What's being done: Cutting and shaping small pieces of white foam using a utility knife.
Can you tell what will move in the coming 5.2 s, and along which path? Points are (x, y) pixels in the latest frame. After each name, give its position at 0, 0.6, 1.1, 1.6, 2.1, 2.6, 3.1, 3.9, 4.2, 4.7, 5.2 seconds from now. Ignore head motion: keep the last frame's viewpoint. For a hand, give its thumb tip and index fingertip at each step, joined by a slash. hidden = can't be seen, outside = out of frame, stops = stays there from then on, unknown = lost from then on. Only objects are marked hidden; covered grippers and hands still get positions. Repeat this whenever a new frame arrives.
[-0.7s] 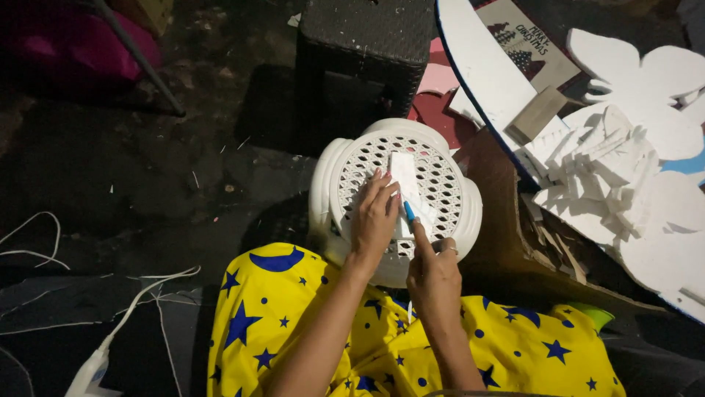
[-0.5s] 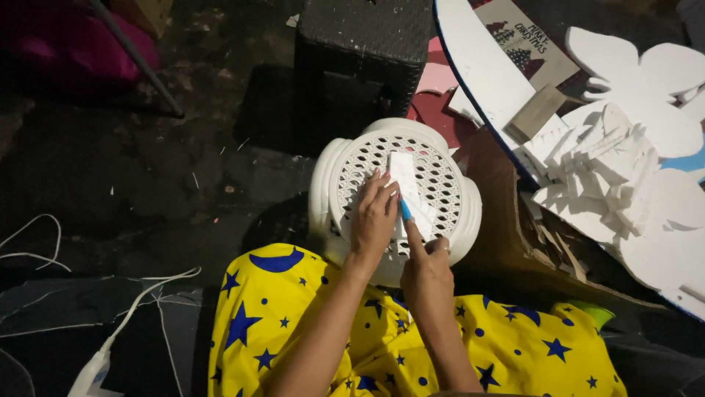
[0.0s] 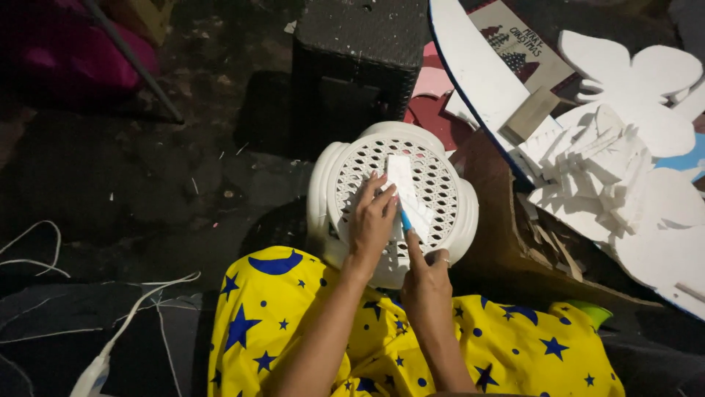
blue utility knife: (405, 221) (430, 207) (437, 215) (461, 206) (433, 188) (433, 195) (432, 214) (433, 221) (427, 222) stops
left hand: (393, 201)/(396, 189) (392, 201)/(395, 187) (398, 206)/(405, 195) (397, 208)/(401, 183) (401, 213)/(403, 182) (397, 213)/(399, 180) (398, 212)/(406, 189) (408, 212)/(402, 191) (405, 208)/(402, 193) stops
right hand: (417, 277)/(410, 233) (434, 256)/(437, 219) (440, 252)/(447, 223) (438, 236)/(471, 208) (420, 220)/(440, 190) (424, 226)/(439, 197) (428, 239)/(442, 214) (437, 252)/(443, 223) (432, 252)/(437, 223) stops

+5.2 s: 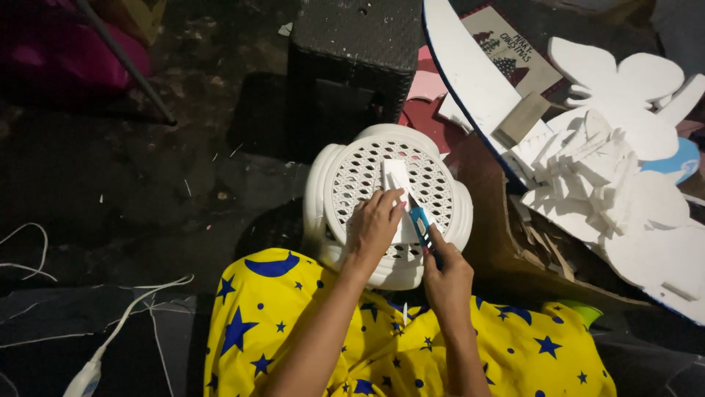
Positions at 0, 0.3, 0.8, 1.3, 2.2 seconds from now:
blue utility knife: (421, 225) (421, 226) (423, 221) (413, 212) (435, 214)
right hand: (426, 253)/(433, 225) (428, 254)/(432, 227) (426, 259)/(428, 225) (417, 257)/(415, 219) (435, 251)/(439, 219)

